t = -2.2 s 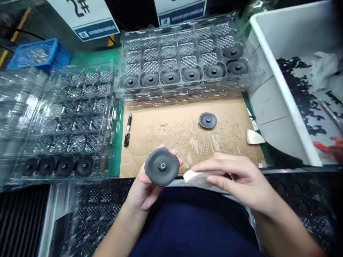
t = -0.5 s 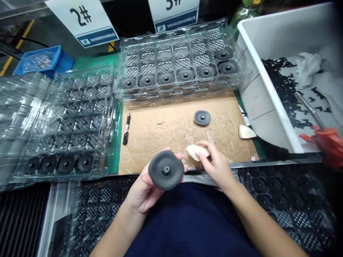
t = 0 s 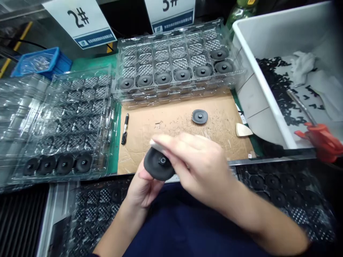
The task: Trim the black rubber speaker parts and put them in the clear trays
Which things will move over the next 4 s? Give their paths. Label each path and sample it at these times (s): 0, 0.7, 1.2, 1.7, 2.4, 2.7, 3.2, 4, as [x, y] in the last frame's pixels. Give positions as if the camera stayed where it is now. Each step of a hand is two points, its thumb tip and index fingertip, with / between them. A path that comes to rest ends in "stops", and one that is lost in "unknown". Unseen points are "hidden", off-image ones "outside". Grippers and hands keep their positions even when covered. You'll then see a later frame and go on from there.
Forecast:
black rubber speaker part: [160, 162] [149, 156] [160, 163] [171, 169] [176, 164] [179, 168] [176, 175] [94, 204]
white wedge sponge: [157, 146] [156, 177] [163, 157] [168, 141] [182, 142] stops
left hand: [150, 168]/[158, 146] [153, 165]/[152, 139] unknown
right hand: [172, 159]/[158, 145] [159, 174]/[142, 165] [181, 165]/[163, 155] [182, 147]/[166, 137] [196, 151]/[188, 144] [192, 167]/[188, 155] [186, 189]/[180, 177] [171, 185]/[168, 182]

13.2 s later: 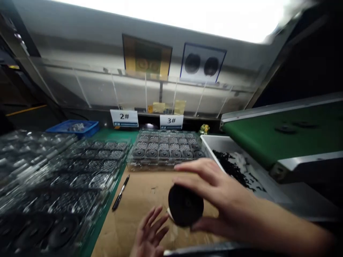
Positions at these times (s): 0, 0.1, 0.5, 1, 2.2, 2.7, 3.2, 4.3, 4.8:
white wedge sponge: [169, 212] [169, 212] [169, 212] [171, 196] [162, 208] [181, 210] [167, 219] [192, 200] [181, 206]
black rubber speaker part: [185, 204] [181, 227] [168, 232] [155, 206] hidden [167, 219] [161, 215] [176, 227] [173, 222]
right hand: [192, 222]/[172, 177] [189, 256]/[168, 200] [173, 237]/[173, 210] [172, 204]/[167, 195] [173, 213]/[160, 211] [184, 210]/[179, 203] [170, 223]/[160, 213] [194, 207]/[188, 193] [186, 217]/[169, 213]

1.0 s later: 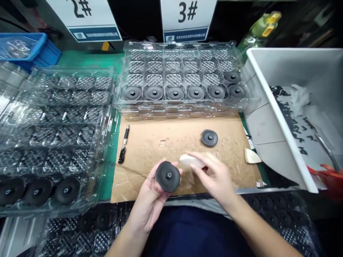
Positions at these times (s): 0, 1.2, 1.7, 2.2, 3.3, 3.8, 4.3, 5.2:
white wedge sponge: [190, 161] outside [203, 172] outside [244, 195] [236, 233] hidden outside
black rubber speaker part: [168, 176] hidden [192, 217] [181, 215] [212, 243] [204, 229] [198, 218] hidden
right hand: [192, 170]/[185, 159] outside [207, 173]/[200, 163] outside/[182, 247] [244, 202]/[237, 183] [243, 251]/outside outside outside/[183, 244]

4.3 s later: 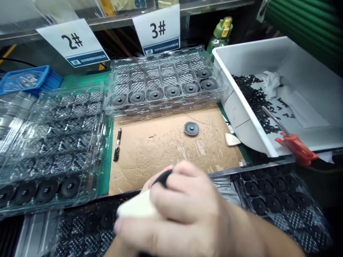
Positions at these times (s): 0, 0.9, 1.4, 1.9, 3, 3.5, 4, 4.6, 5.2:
white wedge sponge: [138, 207] [143, 191] [142, 173] [152, 152] [171, 193] [152, 175] [136, 201] [182, 159] [156, 200]
black rubber speaker part: [163, 181] hidden hidden [161, 182] [153, 181] [164, 184] [164, 176] [160, 183] [148, 185]
right hand: [161, 205]/[139, 197] [160, 195]/[138, 186] [157, 187]/[138, 173] [167, 163]/[149, 155] [180, 188]/[165, 178] [182, 181]/[158, 177] [157, 204]/[138, 197] [186, 162]/[176, 154] [166, 203]/[146, 194]

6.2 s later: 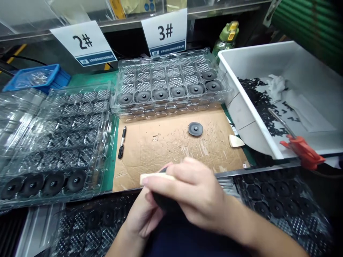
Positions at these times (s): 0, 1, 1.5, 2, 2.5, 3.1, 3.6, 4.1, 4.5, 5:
white wedge sponge: [155, 177] [154, 188] [174, 168] [137, 180] [180, 153] stops
black rubber speaker part: [158, 180] [157, 173] [164, 177] [163, 193] [167, 181] [183, 181] [186, 201] [193, 193] [199, 197] [202, 211]
right hand: [182, 184]/[159, 178] [165, 193]/[148, 182] [179, 177]/[165, 166] [166, 173]/[147, 165] [189, 152]/[184, 145] [196, 184]/[190, 173] [199, 213]/[193, 205] [210, 204]/[207, 195] [211, 206]/[206, 198] [215, 224]/[216, 221]

